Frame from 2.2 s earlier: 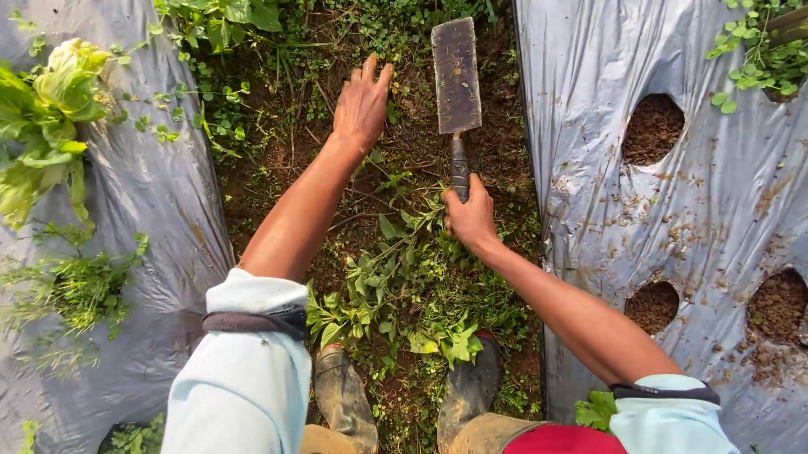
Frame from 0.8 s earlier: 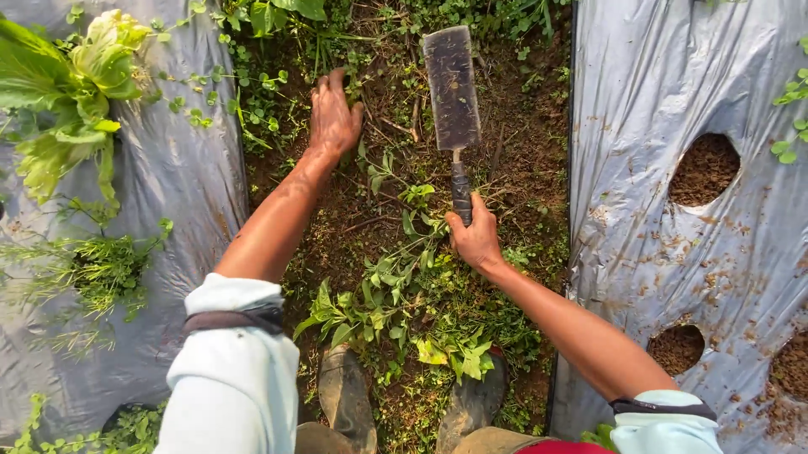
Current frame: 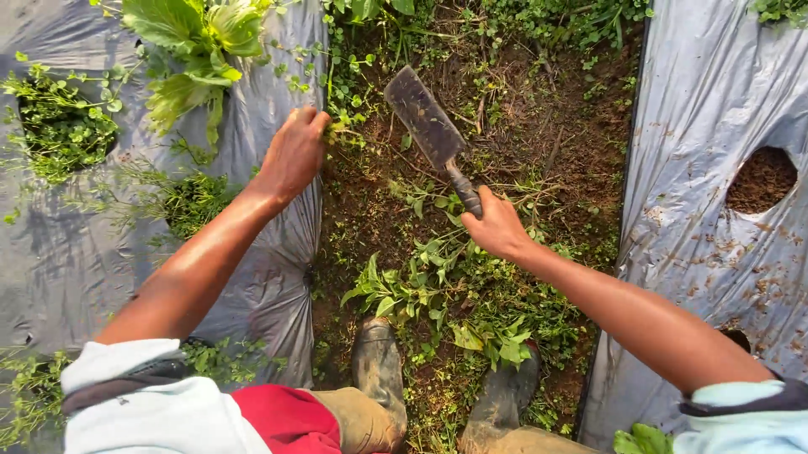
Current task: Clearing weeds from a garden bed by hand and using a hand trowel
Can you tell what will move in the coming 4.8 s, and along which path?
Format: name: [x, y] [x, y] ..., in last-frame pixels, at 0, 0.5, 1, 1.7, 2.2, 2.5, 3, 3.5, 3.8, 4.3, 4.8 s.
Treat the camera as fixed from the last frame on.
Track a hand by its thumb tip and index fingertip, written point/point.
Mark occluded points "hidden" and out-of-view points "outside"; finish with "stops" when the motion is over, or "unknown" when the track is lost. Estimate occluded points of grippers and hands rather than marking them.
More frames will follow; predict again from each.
flat-bladed hand trowel with black handle: [436, 139] [405, 148] [387, 154] [411, 147] [421, 155] [418, 156] [418, 164] [506, 159] [549, 163] [542, 173] [542, 175]
small tuft of green weeds: hidden [349, 92] [342, 66] [351, 64] hidden hidden hidden [460, 222] [517, 205] stops
left hand: [314, 136]/[324, 128] [320, 107]/[334, 80] [338, 87]/[328, 77] [351, 106]/[360, 85] [352, 119]/[350, 116] [361, 122]/[357, 121] [349, 145]/[358, 141] [444, 238]/[455, 221] [502, 168]/[521, 164] [483, 165]/[484, 166] [533, 182]/[518, 182]
right hand: [467, 221]/[468, 211] [394, 218]/[400, 216] [389, 225]/[391, 216] [406, 219]/[408, 216] [418, 228]/[420, 222] [416, 228]/[419, 223] [418, 238]/[423, 236] [529, 237]/[534, 229] [547, 237]/[550, 236] [546, 243]/[554, 240] [542, 232]/[547, 231]

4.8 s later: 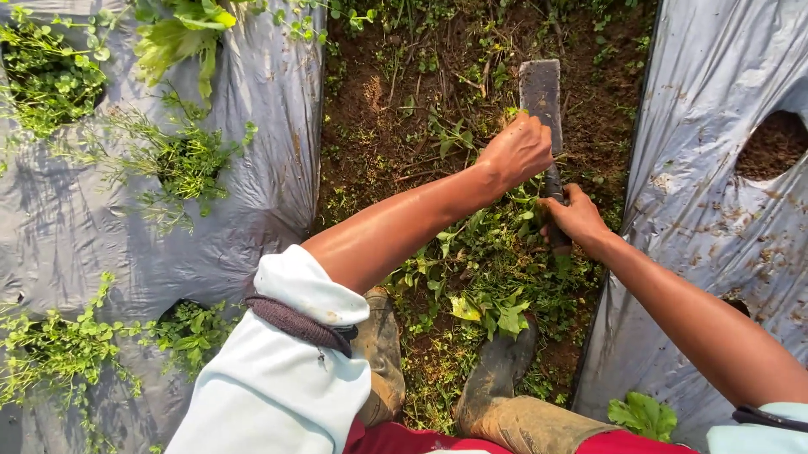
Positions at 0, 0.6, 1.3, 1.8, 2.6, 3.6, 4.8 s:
flat-bladed hand trowel with black handle: [545, 141] [508, 126] [512, 139] [530, 137] [555, 135] [528, 128] [529, 130]
long leafy weed with root clump: [486, 227] [486, 227] [486, 227] [486, 227] [486, 227] [485, 205] [489, 130]
weed sprig with broad pale leaves: [381, 259] [381, 259] [381, 259] [381, 259] [381, 259] [397, 265] [403, 217]
small tuft of green weeds: [519, 170] [519, 170] [519, 170] [409, 124] [456, 137] [452, 141] hidden
left hand: [536, 150]/[520, 149] [423, 154]/[433, 151] [394, 156]/[400, 130] [409, 144]/[396, 126] [455, 151]/[459, 121] [471, 193]/[472, 194] [451, 108]/[453, 122]
right hand: [543, 200]/[548, 199] [518, 199]/[523, 201] [524, 211]/[529, 211] [533, 208]/[537, 211] [552, 205]/[555, 208] [533, 214]/[539, 198] [545, 206]/[551, 207]

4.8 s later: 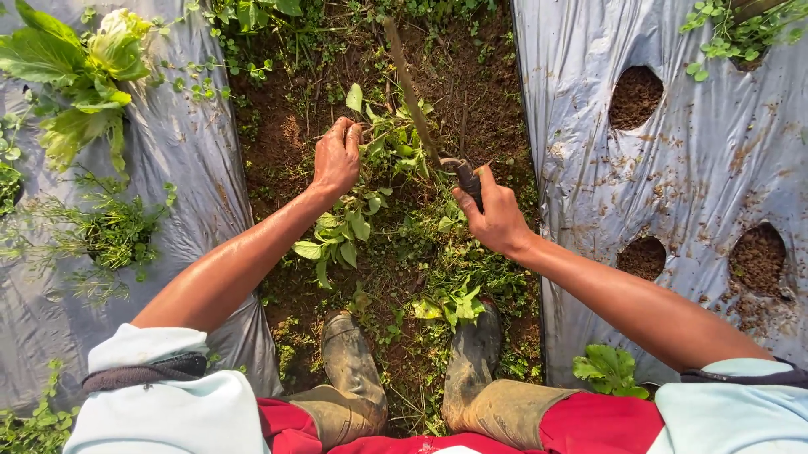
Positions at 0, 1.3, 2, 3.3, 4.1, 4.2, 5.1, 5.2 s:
flat-bladed hand trowel with black handle: [423, 129] [477, 125] [432, 102] [407, 124] [445, 91] [441, 93] [419, 106] [405, 124]
long leafy weed with root clump: [385, 136] [382, 100] [385, 76] [394, 70] [388, 94] [387, 98] [378, 89] [381, 87]
left hand: [355, 126]/[362, 137] [396, 52]/[398, 29] [373, 43]/[361, 34] [345, 83]/[346, 67] [334, 84]/[339, 69] [335, 81]/[338, 65] [327, 87]/[342, 71] [325, 90]/[344, 71]
right hand: [456, 192]/[464, 191] [484, 181]/[494, 187] [457, 177]/[467, 178] [447, 183]/[462, 190] [473, 158]/[486, 164] [472, 164]/[477, 162] [457, 168]/[463, 170] [452, 174]/[461, 184]

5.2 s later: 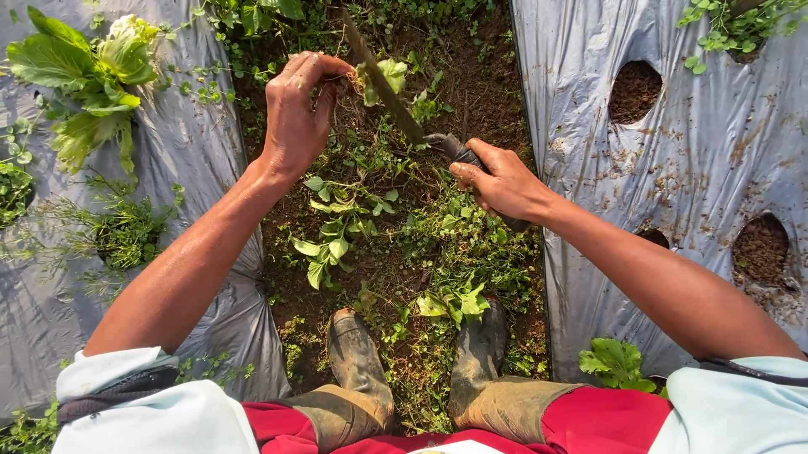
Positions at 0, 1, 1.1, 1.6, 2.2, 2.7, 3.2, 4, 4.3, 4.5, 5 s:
flat-bladed hand trowel with black handle: [407, 120] [443, 109] [438, 108] [441, 131] [436, 139] [444, 144] [441, 114] [437, 132] [452, 155] [417, 191] [453, 122]
long leafy weed with root clump: [383, 83] [363, 68] [359, 68] [391, 93] [381, 122] [399, 136] [380, 83] [349, 81] [332, 80] [340, 82] [338, 76]
left hand: [328, 87]/[347, 68] [335, 51]/[314, 44] [333, 50]/[312, 47] [329, 68]/[319, 68] [372, 117]/[344, 108] [398, 150]/[390, 137] [364, 54]/[355, 57] [319, 46]/[304, 56] [295, 25]/[288, 41] [309, 31]/[306, 36] [303, 30]/[298, 40]
right hand: [454, 168]/[463, 178] [471, 165]/[491, 175] [467, 166]/[477, 171] [466, 177]/[479, 185] [465, 186]/[469, 194] [470, 188]/[476, 191] [472, 175]/[482, 179] [462, 189]/[480, 196] [489, 201]/[501, 199] [485, 202]/[495, 191] [498, 172]/[499, 170]

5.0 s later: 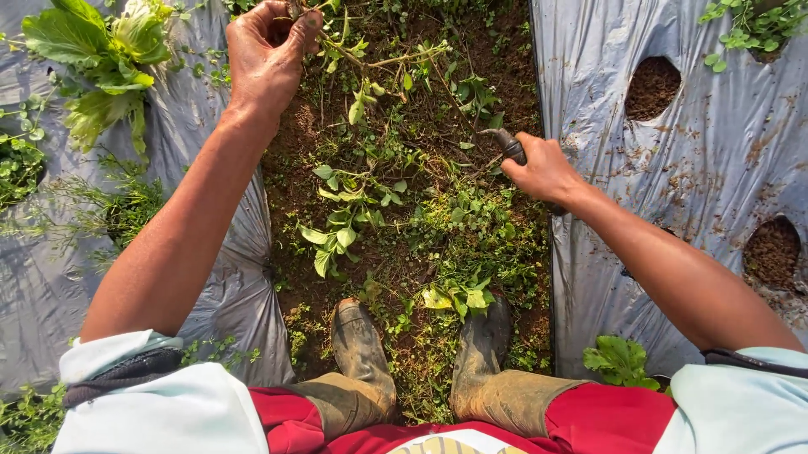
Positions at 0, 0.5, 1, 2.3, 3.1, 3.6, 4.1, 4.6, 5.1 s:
flat-bladed hand trowel with black handle: [465, 113] [469, 135] [457, 88] [501, 64] [427, 168] [427, 115] [411, 137] [444, 124] [405, 135]
long leafy weed with root clump: [353, 61] [350, 48] [378, 78] [381, 59] [378, 77] [381, 90] [391, 93] [387, 94] [387, 99]
left hand: [321, 12]/[314, 22] [325, 27]/[309, 22] [350, 85]/[358, 71] [328, 83]/[351, 66] [352, 88]/[358, 78] [354, 102]/[366, 87] [361, 107]/[374, 103] [362, 102]/[361, 94] [358, 111]/[361, 95]
right hand: [508, 165]/[510, 164] [491, 186]/[498, 190] [480, 146]/[495, 149] [494, 122]/[505, 128] [464, 219]/[468, 220] [454, 174]/[470, 175] [453, 187]/[459, 182] [469, 176]/[477, 177] [450, 192]/[462, 192]

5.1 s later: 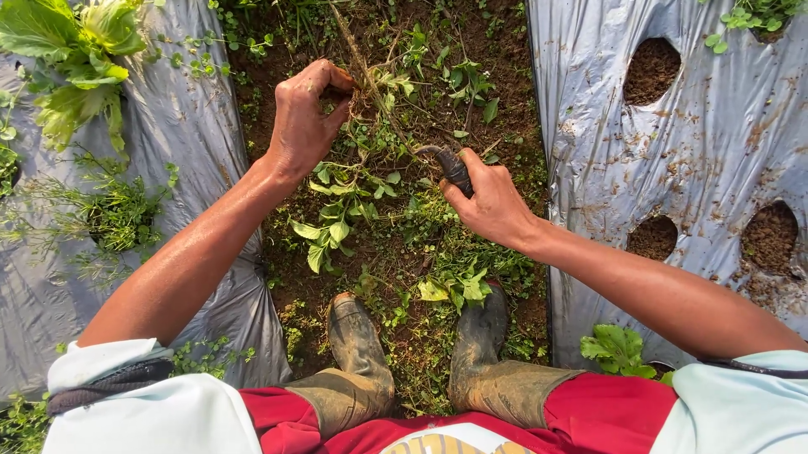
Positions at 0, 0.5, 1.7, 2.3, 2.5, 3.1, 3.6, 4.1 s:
flat-bladed hand trowel with black handle: [395, 126] [400, 106] [456, 120] [425, 139] [441, 108] [421, 127] [332, 107] [270, 87]
long leafy weed with root clump: [375, 88] [374, 112] [363, 75] [353, 102] [359, 107] [347, 134] hidden hidden
left hand: [346, 101]/[348, 85] [351, 114]/[354, 109] [340, 103]/[326, 91] [351, 109]/[339, 107] [356, 119]/[344, 112] [334, 149]/[330, 127] [185, 77]/[185, 29] [190, 65]/[182, 38]
right hand: [442, 184]/[455, 184] [452, 169]/[452, 158] [484, 168]/[494, 164] [464, 186]/[472, 184] [460, 173]/[470, 179] [460, 182]/[463, 173] [382, 167]/[390, 151] [319, 147]/[325, 130]

